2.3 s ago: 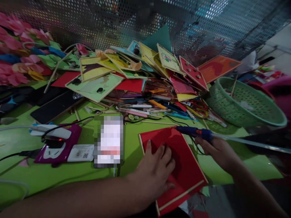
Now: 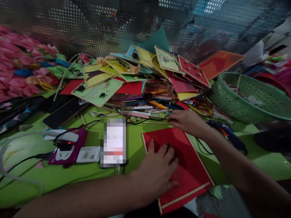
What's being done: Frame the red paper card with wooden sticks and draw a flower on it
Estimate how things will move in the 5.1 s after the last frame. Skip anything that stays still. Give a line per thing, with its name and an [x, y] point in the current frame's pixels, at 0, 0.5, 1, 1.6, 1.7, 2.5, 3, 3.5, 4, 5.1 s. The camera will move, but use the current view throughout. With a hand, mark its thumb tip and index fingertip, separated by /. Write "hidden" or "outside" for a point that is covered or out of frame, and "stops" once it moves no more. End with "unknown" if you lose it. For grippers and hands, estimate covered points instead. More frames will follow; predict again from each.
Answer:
thin wooden stick: hidden hidden hidden [173, 109] [175, 103] [158, 133] [159, 132] [157, 132] [156, 131] [163, 129]
left hand: [180, 184]/[177, 159] [180, 183]/[176, 160] [180, 182]/[176, 162] [180, 182]/[177, 158] [180, 182]/[177, 158] [181, 184]/[177, 162] [181, 183]/[177, 162] [181, 178]/[176, 154] [174, 165]/[166, 143] [172, 162]/[166, 140]

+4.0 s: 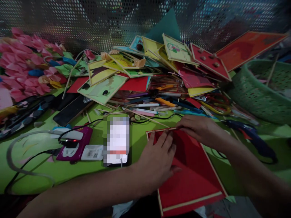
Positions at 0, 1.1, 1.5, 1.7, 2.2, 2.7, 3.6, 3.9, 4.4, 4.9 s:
thin wooden stick: [162, 130] [170, 128] [169, 128] [169, 128] [170, 128] [169, 129] [165, 131] [163, 130] stops
left hand: [182, 169]/[173, 144] [179, 164]/[173, 141] [179, 164]/[174, 139] [179, 163]/[174, 139] [179, 164]/[174, 139] [177, 163]/[174, 139] [178, 168]/[175, 142] [184, 176]/[176, 159] [178, 169]/[176, 160] [182, 173]/[176, 158]
right hand: [182, 127]/[176, 129] [202, 128]/[194, 125] [199, 131]/[190, 127] [199, 132]/[190, 128] [198, 132]/[190, 128] [196, 132]/[188, 126] [188, 137]/[179, 129] [173, 140]/[161, 134] [166, 138]/[153, 136] [168, 134]/[157, 131]

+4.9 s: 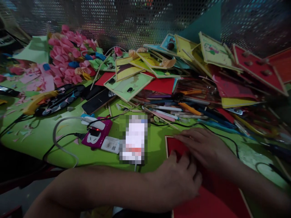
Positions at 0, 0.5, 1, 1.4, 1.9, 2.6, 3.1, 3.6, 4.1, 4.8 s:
red paper card with stick frame: [206, 180] [206, 182] [208, 180] [208, 178] [211, 184] [213, 190] [210, 190] [209, 189] [203, 178] [196, 174]
thin wooden stick: [182, 137] [187, 137] [191, 137] [191, 137] [196, 137] [184, 142] [184, 144] [168, 162] [160, 158] [160, 158]
left hand: [200, 189]/[194, 171] [200, 180]/[195, 161] [190, 159]/[186, 140] [187, 159]/[186, 141] [171, 141]/[176, 141] [167, 148]/[174, 150] [178, 147]/[174, 148] [177, 141]/[177, 139] [174, 144]/[177, 125] [167, 151]/[174, 130]
right hand: [189, 143]/[176, 137] [207, 133]/[195, 128] [228, 151]/[215, 142] [224, 151]/[211, 142] [232, 145]/[227, 145] [226, 152]/[228, 155] [222, 154]/[225, 159] [203, 143]/[200, 144] [225, 145]/[214, 134] [227, 179]/[228, 149]

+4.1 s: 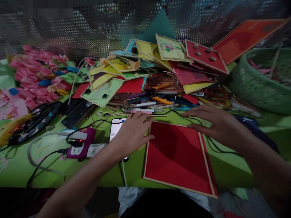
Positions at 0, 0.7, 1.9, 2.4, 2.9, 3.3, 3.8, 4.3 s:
red paper card with stick frame: [176, 156] [176, 156] [176, 156] [177, 152] [176, 152] [174, 151] [174, 147] [175, 148]
left hand: [153, 136]/[153, 119] [150, 144]/[152, 123] [146, 141]/[147, 125] [144, 135]/[145, 127] [139, 126]/[142, 123] [136, 123]/[143, 118] [139, 129]/[140, 126] [147, 136]/[149, 124]
right hand: [189, 125]/[181, 118] [202, 152]/[197, 128] [195, 149]/[187, 126] [160, 190]/[148, 167] [158, 187]/[147, 169] [155, 184]/[145, 169] [157, 177]/[144, 164] [193, 140]/[188, 120]

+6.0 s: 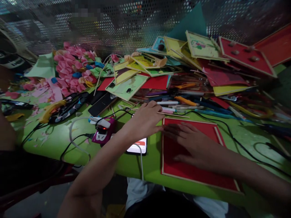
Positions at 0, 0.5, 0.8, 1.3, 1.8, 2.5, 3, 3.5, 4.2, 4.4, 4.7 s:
left hand: [164, 129]/[165, 118] [164, 137]/[166, 117] [164, 139]/[166, 118] [164, 139]/[167, 117] [166, 145]/[168, 118] [166, 147]/[167, 118] [168, 149]/[167, 118] [165, 150]/[168, 117] [166, 153]/[173, 120] [167, 153]/[175, 121] [167, 149]/[177, 119]
right hand: [175, 155]/[163, 132] [219, 144]/[213, 122] [218, 146]/[213, 122] [218, 146]/[213, 123] [219, 148]/[215, 123] [221, 148]/[215, 123] [220, 146]/[214, 122] [218, 152]/[213, 122] [217, 156]/[211, 122] [214, 158]/[208, 124] [214, 159]/[209, 125]

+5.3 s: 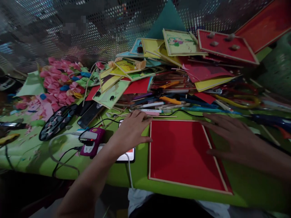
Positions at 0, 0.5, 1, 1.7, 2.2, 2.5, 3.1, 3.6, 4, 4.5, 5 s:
red paper card with stick frame: [184, 154] [184, 154] [184, 154] [184, 154] [184, 154] [184, 154] [184, 154] [178, 151] [182, 151] [182, 151] [184, 149]
left hand: [153, 140]/[152, 120] [152, 141]/[154, 119] [152, 144]/[154, 119] [153, 143]/[154, 120] [153, 144]/[153, 121] [153, 143]/[153, 122] [153, 143]/[151, 123] [148, 130]/[149, 124] [148, 130]/[150, 124] [150, 138]/[152, 125] [184, 204]/[184, 168]
right hand: [205, 147]/[199, 121] [205, 145]/[199, 121] [206, 150]/[200, 120] [219, 175]/[211, 139] [218, 175]/[206, 143] [172, 208]/[151, 173] [169, 198]/[150, 168] [169, 173]/[155, 147] [190, 124]/[186, 121] [192, 118]/[187, 117] [215, 112]/[206, 110]

